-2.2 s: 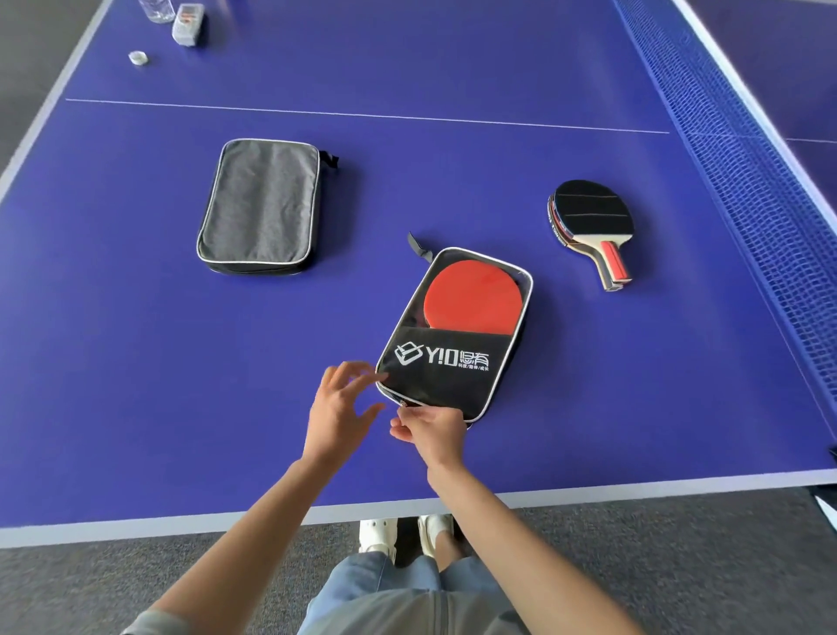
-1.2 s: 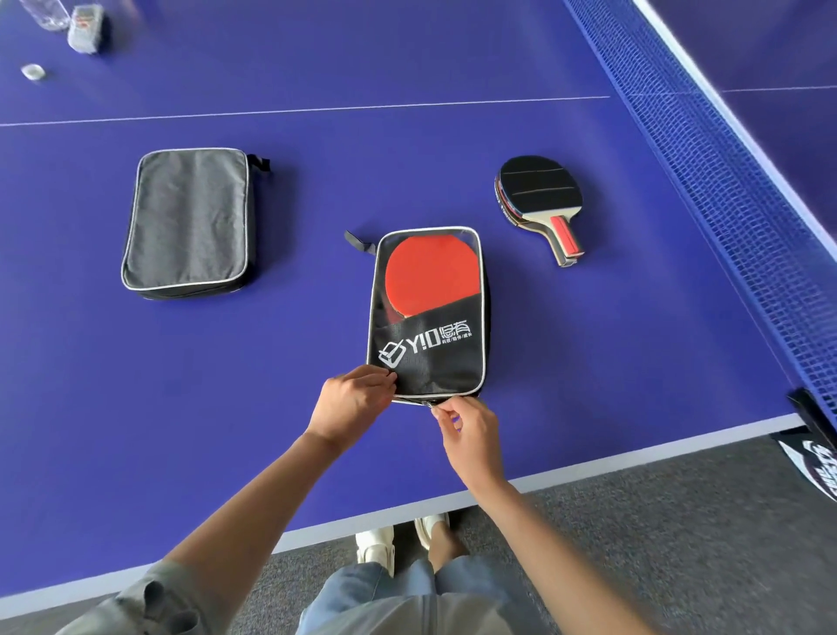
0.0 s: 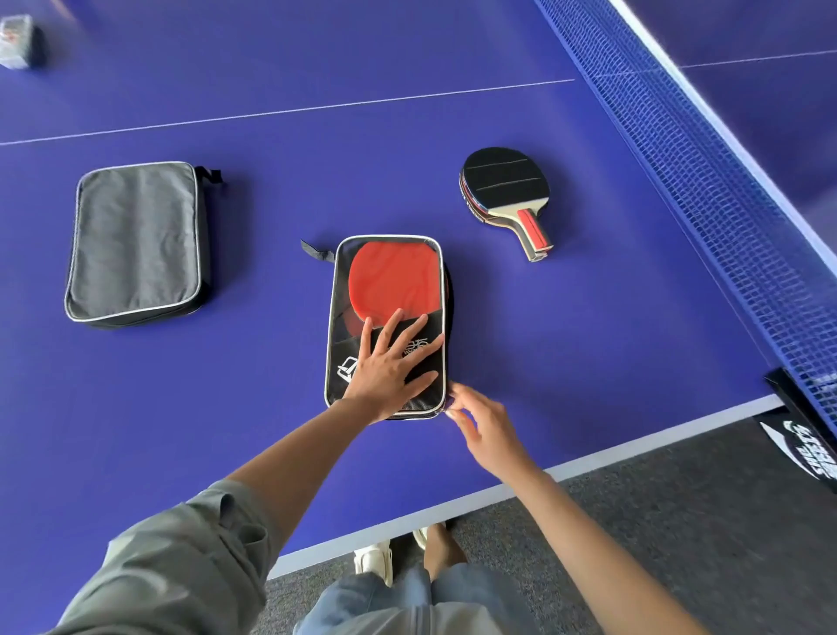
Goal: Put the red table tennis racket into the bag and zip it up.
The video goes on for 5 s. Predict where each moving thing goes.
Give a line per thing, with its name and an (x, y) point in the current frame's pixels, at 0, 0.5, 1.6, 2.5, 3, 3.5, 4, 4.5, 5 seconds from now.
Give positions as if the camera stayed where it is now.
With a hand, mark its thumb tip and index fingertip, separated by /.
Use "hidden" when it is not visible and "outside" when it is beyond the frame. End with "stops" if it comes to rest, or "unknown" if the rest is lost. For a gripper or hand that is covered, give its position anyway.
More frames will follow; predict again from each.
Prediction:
black clear-window racket bag with red racket: (388, 326) (367, 335) (354, 357) (311, 372) (308, 375) (311, 382) (310, 382) (317, 375) (302, 369)
left hand: (433, 370)/(441, 332) (396, 388)/(417, 353) (399, 353)/(401, 321) (424, 317)/(392, 274) (431, 337)/(391, 278) (412, 327)/(389, 288) (406, 325)/(379, 284) (326, 342)/(306, 321) (295, 344)/(287, 312)
right hand: (449, 408)/(443, 399) (435, 361)/(441, 368) (458, 293)/(462, 298) (431, 384)/(440, 387) (435, 360)/(443, 364) (426, 326)/(436, 331) (407, 298)/(409, 300) (347, 368)/(341, 326) (324, 364)/(322, 319)

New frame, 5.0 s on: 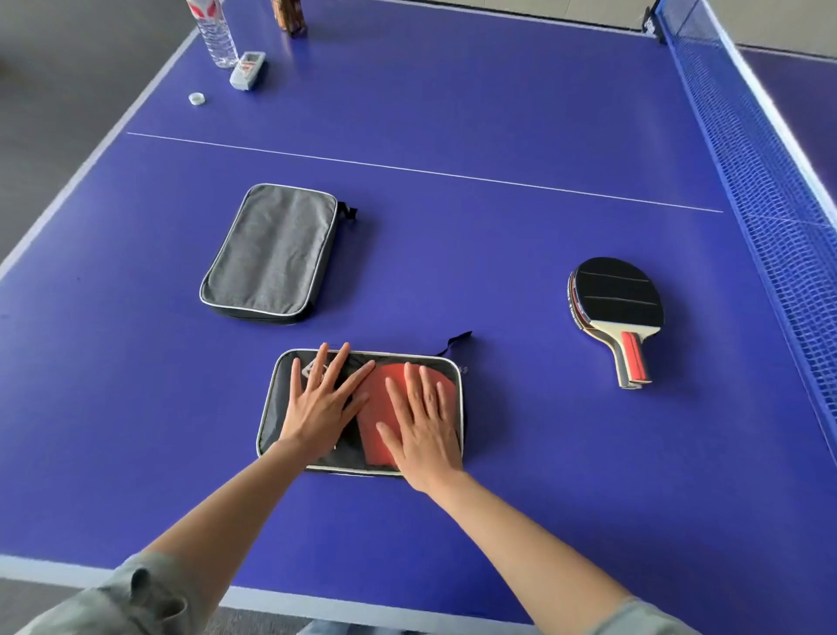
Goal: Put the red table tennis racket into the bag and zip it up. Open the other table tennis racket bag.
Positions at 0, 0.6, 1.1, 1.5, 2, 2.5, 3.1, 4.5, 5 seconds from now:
black clear-window racket bag with red racket: (361, 411) (244, 408) (237, 412) stops
gray fabric racket bag: (272, 251) (272, 251) (272, 251) (272, 251) (272, 251) (272, 251) (272, 251) (344, 259) (443, 378)
stacked pair of black table tennis rackets: (617, 309) (617, 309) (617, 309) (617, 309) (616, 309) (589, 360) (552, 426) (569, 427) (569, 427)
left hand: (366, 392)/(369, 357) (244, 391)/(248, 358) (385, 354)/(385, 321) (564, 343)/(561, 316) (599, 309)/(575, 294) (566, 367)/(542, 335) (521, 417)/(500, 383) (305, 280)/(294, 253) (419, 414)/(398, 382)
right hand: (383, 419)/(396, 375) (256, 426)/(278, 380) (413, 366)/(425, 332) (615, 357)/(624, 319) (633, 306)/(659, 291) (601, 363)/(631, 342) (559, 418)/(578, 390) (370, 290)/(387, 261) (477, 406)/(491, 370)

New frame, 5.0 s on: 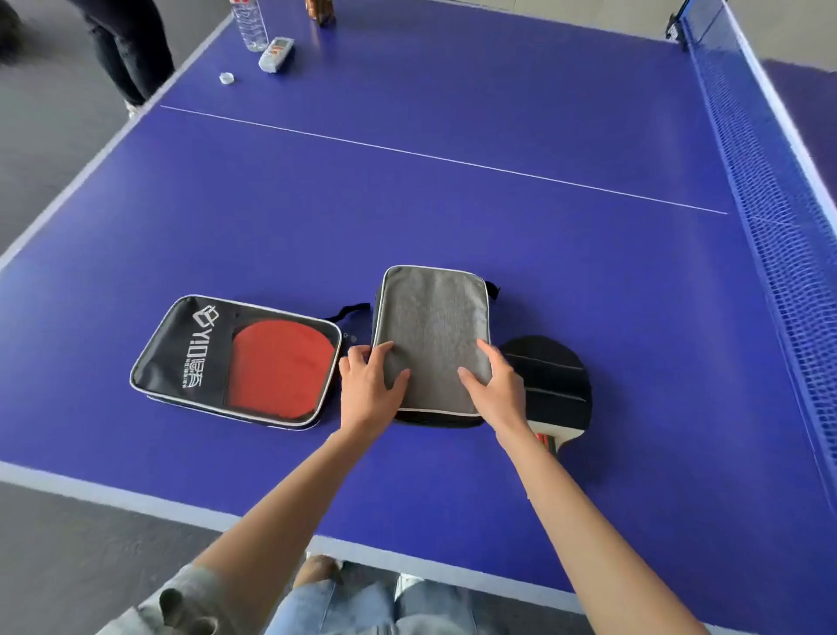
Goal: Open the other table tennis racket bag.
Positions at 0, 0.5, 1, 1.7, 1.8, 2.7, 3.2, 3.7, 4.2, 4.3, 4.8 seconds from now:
gray fabric racket bag: (433, 343) (419, 389) (419, 389) (425, 393) (424, 396) (447, 369) (473, 391) (473, 392) (471, 386) (468, 386) (461, 396)
left hand: (406, 371)/(390, 342) (382, 481)/(354, 400) (381, 450)/(359, 401) (364, 432)/(363, 416) (365, 412)/(367, 393) (374, 344)/(356, 326) (371, 351)/(385, 329) (378, 347)/(383, 351) (362, 406)/(367, 411) (363, 408)/(368, 409) (360, 433)/(357, 449)
right hand: (461, 369)/(478, 338) (431, 446)/(463, 397) (432, 462)/(468, 411) (465, 457)/(484, 434) (466, 464)/(483, 438) (524, 365)/(521, 342) (453, 351)/(457, 326) (431, 366)/(443, 327) (429, 360)/(440, 322) (420, 369)/(423, 339) (368, 436)/(364, 431)

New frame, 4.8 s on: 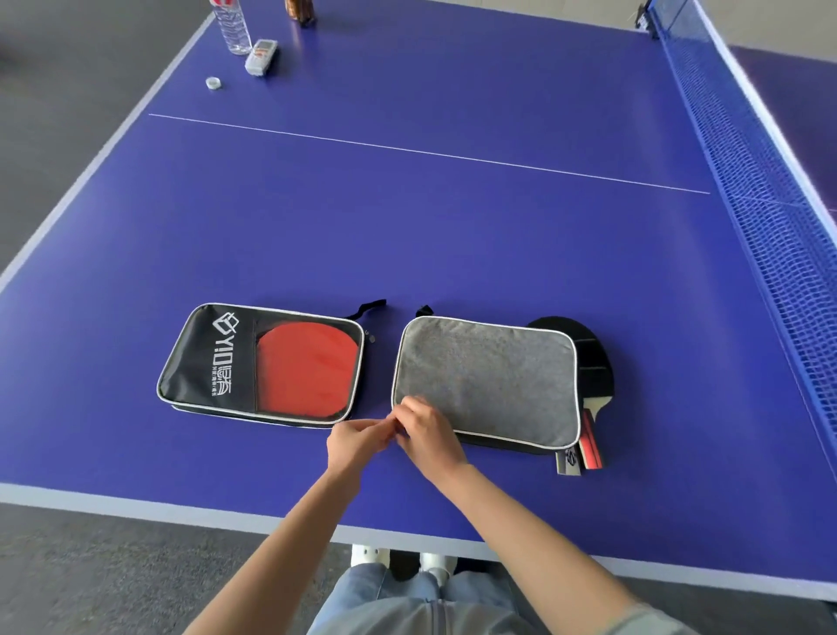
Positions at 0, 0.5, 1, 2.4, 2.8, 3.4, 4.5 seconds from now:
gray fabric racket bag: (487, 382) (486, 382) (490, 381) (467, 353) (466, 348) (460, 342) (456, 351)
left hand: (395, 426)/(395, 441) (382, 407)/(385, 418) (404, 396)/(396, 414) (470, 403)/(475, 393) (468, 401)/(473, 390) (440, 402)/(439, 360) (433, 318)/(426, 318)
right hand: (401, 429)/(396, 424) (409, 421)/(403, 421) (423, 423)/(415, 425) (571, 362)/(569, 362) (539, 306)/(538, 307) (544, 371)/(542, 361) (556, 362)/(539, 346)

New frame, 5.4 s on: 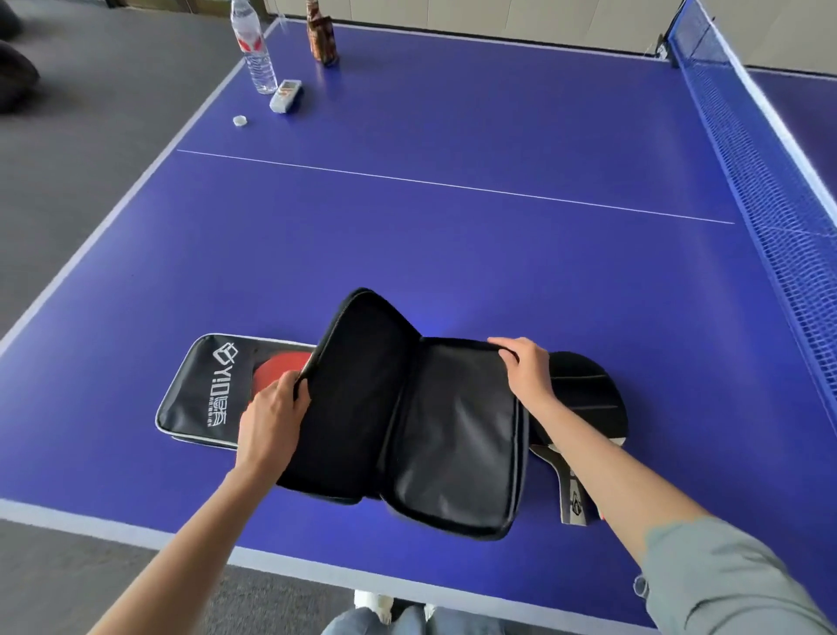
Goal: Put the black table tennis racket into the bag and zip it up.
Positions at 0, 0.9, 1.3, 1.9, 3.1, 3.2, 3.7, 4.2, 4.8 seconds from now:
gray fabric racket bag: (405, 426) (395, 426) (485, 422) stops
stacked pair of black table tennis rackets: (583, 415) (583, 415) (583, 415) (575, 418) (590, 414) (570, 407) (530, 407) (530, 418) (533, 416)
left hand: (299, 381)/(292, 398) (410, 409)/(407, 373) (540, 418)/(541, 401) (546, 406)/(521, 376) (512, 405)/(511, 391) (507, 386)/(514, 380) (495, 404)/(470, 385) stops
right hand: (505, 352)/(493, 340) (450, 418)/(454, 383) (604, 395)/(634, 375) (593, 417)/(601, 411) (632, 390)/(619, 405) (607, 385)/(595, 398) (568, 387)/(570, 391) (568, 410)/(582, 400) (568, 399)/(580, 387)

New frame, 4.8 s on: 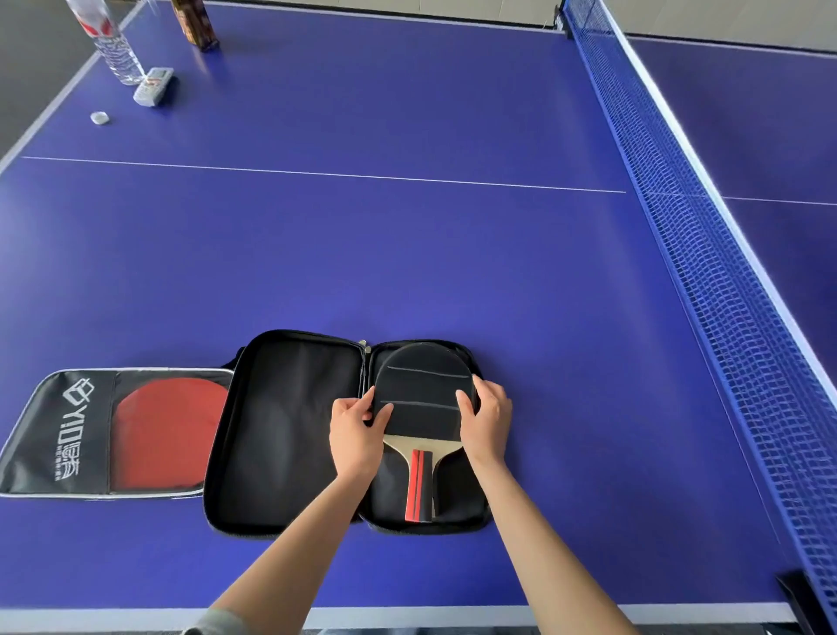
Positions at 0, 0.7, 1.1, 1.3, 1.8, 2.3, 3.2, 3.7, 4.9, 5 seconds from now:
gray fabric racket bag: (352, 435) (352, 435) (352, 435) (352, 443) (367, 458) (440, 435) (431, 442) (413, 436) (390, 406) (390, 405)
left hand: (386, 404)/(370, 386) (390, 407)/(371, 390) (331, 389)/(320, 365) (284, 397)/(259, 361) (332, 343)/(317, 386) (448, 396)/(451, 372) (350, 468)/(341, 446) (376, 436)/(361, 397) (454, 399)/(415, 356) (453, 398)/(416, 356)
right hand: (461, 390)/(475, 375) (463, 386)/(473, 373) (434, 391)/(443, 363) (399, 413)/(407, 376) (399, 379)/(392, 367) (476, 389)/(473, 385) (424, 444)/(407, 410) (404, 441)/(399, 401) (407, 324)/(383, 334) (400, 324)/(385, 333)

